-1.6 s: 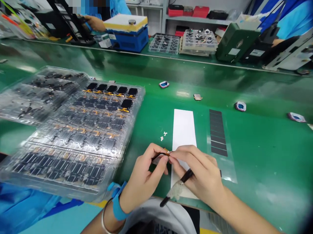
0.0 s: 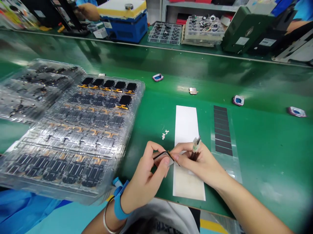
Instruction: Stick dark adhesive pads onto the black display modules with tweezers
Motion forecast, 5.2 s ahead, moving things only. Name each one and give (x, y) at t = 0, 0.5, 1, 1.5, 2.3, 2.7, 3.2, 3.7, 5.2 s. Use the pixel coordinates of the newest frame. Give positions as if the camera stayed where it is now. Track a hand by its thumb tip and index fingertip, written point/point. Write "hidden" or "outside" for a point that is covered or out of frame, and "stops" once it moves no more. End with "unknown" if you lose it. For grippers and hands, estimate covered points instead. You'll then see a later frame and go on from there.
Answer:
black display module with orange flex cable: (165, 158) (165, 158) (165, 157) (184, 184) (188, 183) (186, 169) (187, 168) (186, 170) (219, 180)
black tweezers with tape wrap: (195, 151) (195, 156) (191, 153) (237, 175) (242, 175) (244, 194) (243, 193) (242, 192) (281, 182)
left hand: (166, 157)/(164, 158) (168, 154)/(166, 156) (166, 154)/(165, 156) (183, 185)/(189, 180) (183, 188)/(191, 189) (183, 160)/(187, 164) (186, 162)/(189, 165) (186, 164)/(188, 165) (220, 183)/(223, 183)
right hand: (171, 155)/(170, 164) (170, 156)/(169, 159) (174, 151)/(171, 154) (208, 171)/(210, 171) (219, 170)/(225, 170) (215, 177)/(226, 182) (213, 177)/(225, 183) (212, 176)/(224, 180) (250, 171)/(257, 173)

